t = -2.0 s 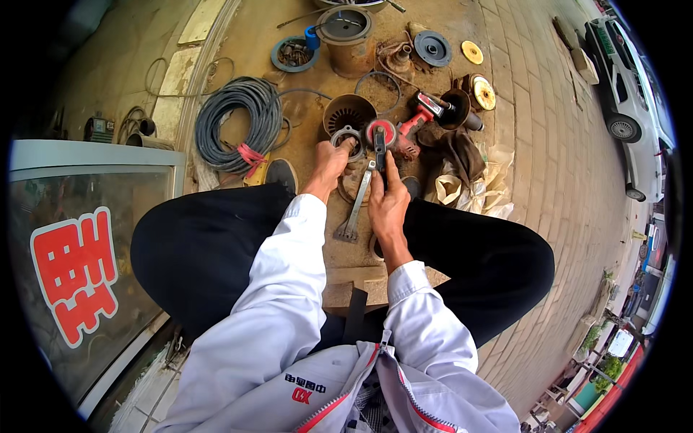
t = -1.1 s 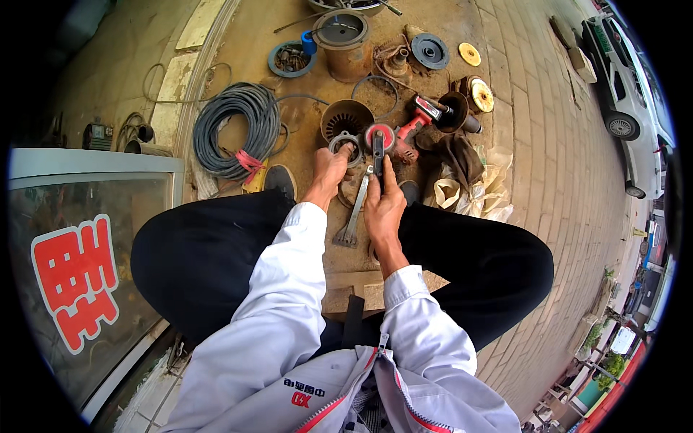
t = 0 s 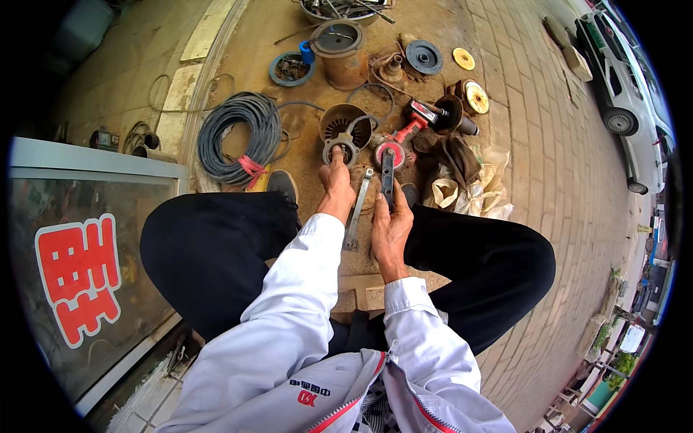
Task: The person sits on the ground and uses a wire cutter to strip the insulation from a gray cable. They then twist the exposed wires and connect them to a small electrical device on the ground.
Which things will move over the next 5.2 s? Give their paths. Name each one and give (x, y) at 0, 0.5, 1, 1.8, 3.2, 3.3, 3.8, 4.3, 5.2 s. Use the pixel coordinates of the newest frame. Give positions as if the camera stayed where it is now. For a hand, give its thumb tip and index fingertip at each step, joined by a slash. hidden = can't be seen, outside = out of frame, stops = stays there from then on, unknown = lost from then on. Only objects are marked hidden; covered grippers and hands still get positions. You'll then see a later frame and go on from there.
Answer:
red round wire brush with black handle: (389, 168) (376, 168) (378, 162) (374, 149) (376, 155) (379, 167) (380, 158) (382, 161) (378, 165)
left hand: (333, 143)/(340, 151) (345, 147)/(345, 157) (345, 150)/(348, 155) (346, 147)/(351, 158) stops
right hand: (380, 194)/(389, 180) (375, 195)/(384, 179) (372, 191)/(385, 170) (375, 179)/(386, 156) (377, 185)/(388, 161) (377, 192)/(389, 169) (374, 192)/(387, 170) (375, 190)/(389, 173) (373, 195)/(388, 175)

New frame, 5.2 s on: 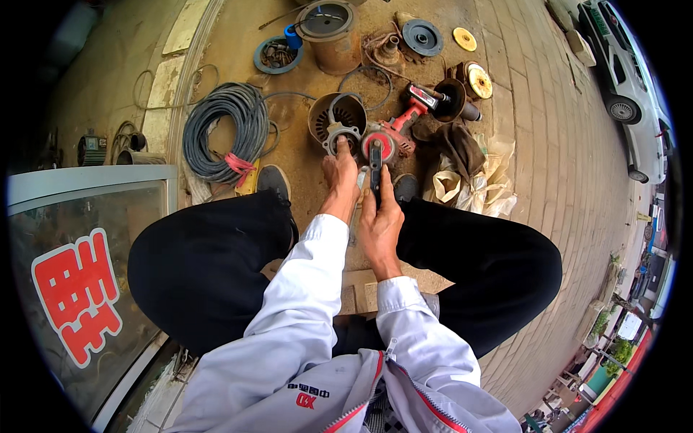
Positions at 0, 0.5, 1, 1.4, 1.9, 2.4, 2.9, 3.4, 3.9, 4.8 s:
red round wire brush with black handle: (376, 160) (405, 158) (390, 162) (398, 161) (387, 160) (381, 166) (357, 190) (391, 171) (384, 162) (381, 168)
round metal pump cap with attached cord: (342, 142) (344, 142) (347, 139) (352, 134) (347, 136) (350, 135) (347, 136) (350, 146) (348, 144) (354, 149)
left hand: (341, 137)/(348, 150) (343, 140)/(318, 147) (340, 143)/(335, 118) (358, 152)/(351, 123) (341, 154)/(350, 111) (337, 152)/(343, 110) (358, 159)/(338, 115) (338, 165)/(354, 130) (340, 157)/(341, 121) (339, 152)/(341, 132)
right hand: (371, 194)/(387, 170) (396, 178)/(392, 187) (383, 184)/(378, 193) (387, 183)/(382, 189) (378, 183)/(376, 183) (380, 190)/(382, 191) (353, 202)/(352, 212) (386, 191)/(382, 198) (384, 194)/(388, 179) (380, 200)/(386, 186)

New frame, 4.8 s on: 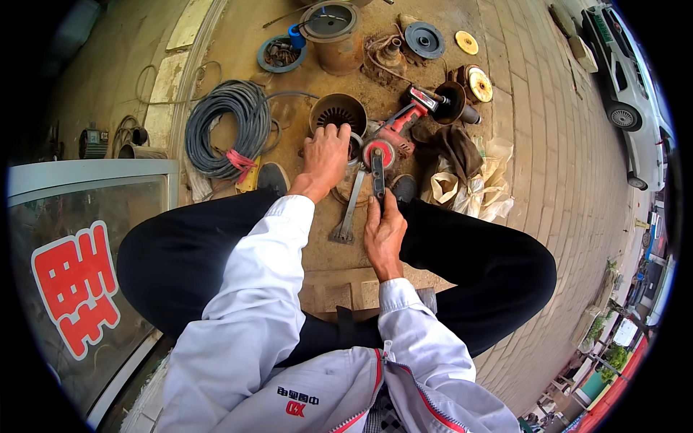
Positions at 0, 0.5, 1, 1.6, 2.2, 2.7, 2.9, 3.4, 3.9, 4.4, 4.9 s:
red round wire brush with black handle: (378, 168) (376, 148) (380, 145) (377, 138) (376, 133) (429, 131) (412, 153) (377, 160) (379, 130) (383, 157) (373, 152)
round metal pump cap with attached cord: (352, 148) (348, 146) (352, 139) (352, 144) (351, 141) (351, 144) (351, 144) (353, 146) (349, 146) (342, 149) (339, 154)
left hand: (337, 151)/(339, 131) (332, 152)/(338, 130) (337, 141)/(338, 128) (338, 144)/(341, 130) (335, 144)/(339, 129) (334, 149)/(341, 129) (337, 143)/(339, 130) (340, 142)/(343, 129) (331, 150)/(343, 124) (325, 149)/(331, 128) (321, 147)/(327, 142)
right hand: (376, 199)/(382, 186) (372, 178)/(377, 172) (375, 177)/(381, 170) (375, 167)/(377, 167) (373, 162)/(375, 162) (418, 157)/(417, 155) (404, 179)/(400, 178) (374, 190)/(378, 183) (378, 154)/(378, 158) (379, 183)/(380, 188) (375, 180)/(380, 187)

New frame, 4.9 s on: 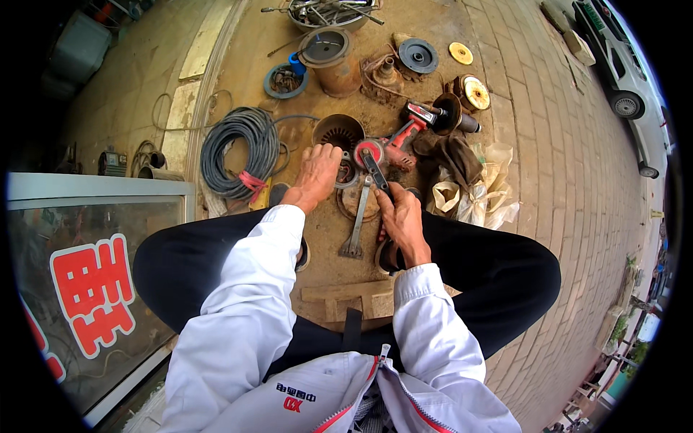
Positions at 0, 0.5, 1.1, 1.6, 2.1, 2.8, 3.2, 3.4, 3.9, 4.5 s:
red round wire brush with black handle: (372, 166) (360, 135) (495, 76) (516, 78) (495, 64) (381, 147) (342, 242) stops
round metal pump cap with attached cord: (345, 171) (348, 167) (345, 143) (60, 103) (163, 169) (179, 116) (181, 18) (258, 3) (463, 24) (521, 46)
left hand: (329, 166)/(334, 160) (330, 170)/(332, 157) (363, 164)/(361, 153) (74, 88)/(71, 96) (156, 185)/(160, 181) (176, 159)/(180, 139) (142, 85)/(162, 68) (197, 98)/(230, 53) (357, 126)/(373, 60) (392, 125)/(389, 95)
right hand: (379, 193)/(385, 200) (369, 155)/(379, 160) (510, 119)/(514, 129) (531, 122)/(531, 127) (510, 107)/(515, 109) (399, 174)/(408, 169) (347, 246)/(350, 237) (339, 205)/(350, 194) (478, 24)/(449, 23) (525, 53)/(510, 43)

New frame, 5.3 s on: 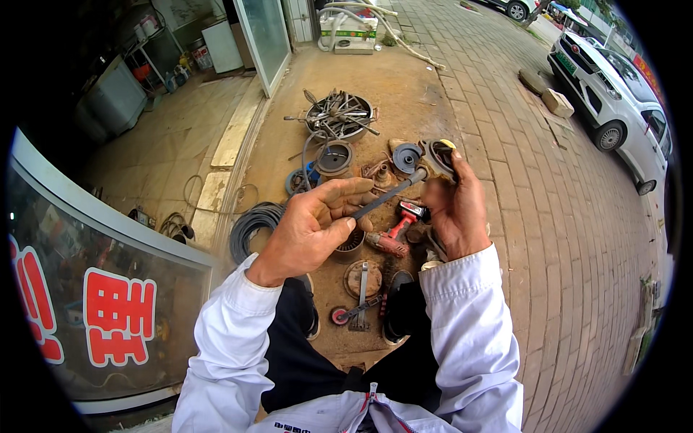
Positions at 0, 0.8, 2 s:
round metal pump cap with attached cord: (440, 158) (519, 176) (475, 164)
left hand: (353, 222)/(369, 183) (321, 220)/(323, 207) (283, 216)/(286, 197)
right hand: (456, 153)/(440, 158) (521, 174)/(510, 164) (495, 171)/(478, 161)

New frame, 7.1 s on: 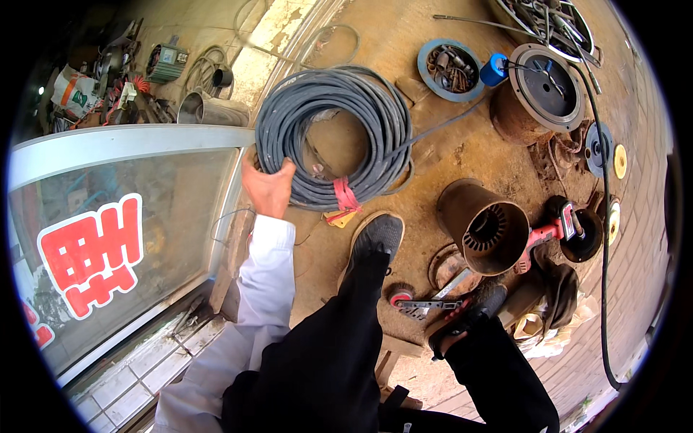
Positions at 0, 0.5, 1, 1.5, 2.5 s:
coil of gray cable with red tie: (334, 139) (385, 142) (374, 132) (361, 152) (361, 152)
left hand: (287, 158)/(264, 146) (389, 214)/(363, 191) (368, 199)/(328, 169) (302, 173)/(282, 150) (540, 89)/(538, 73)

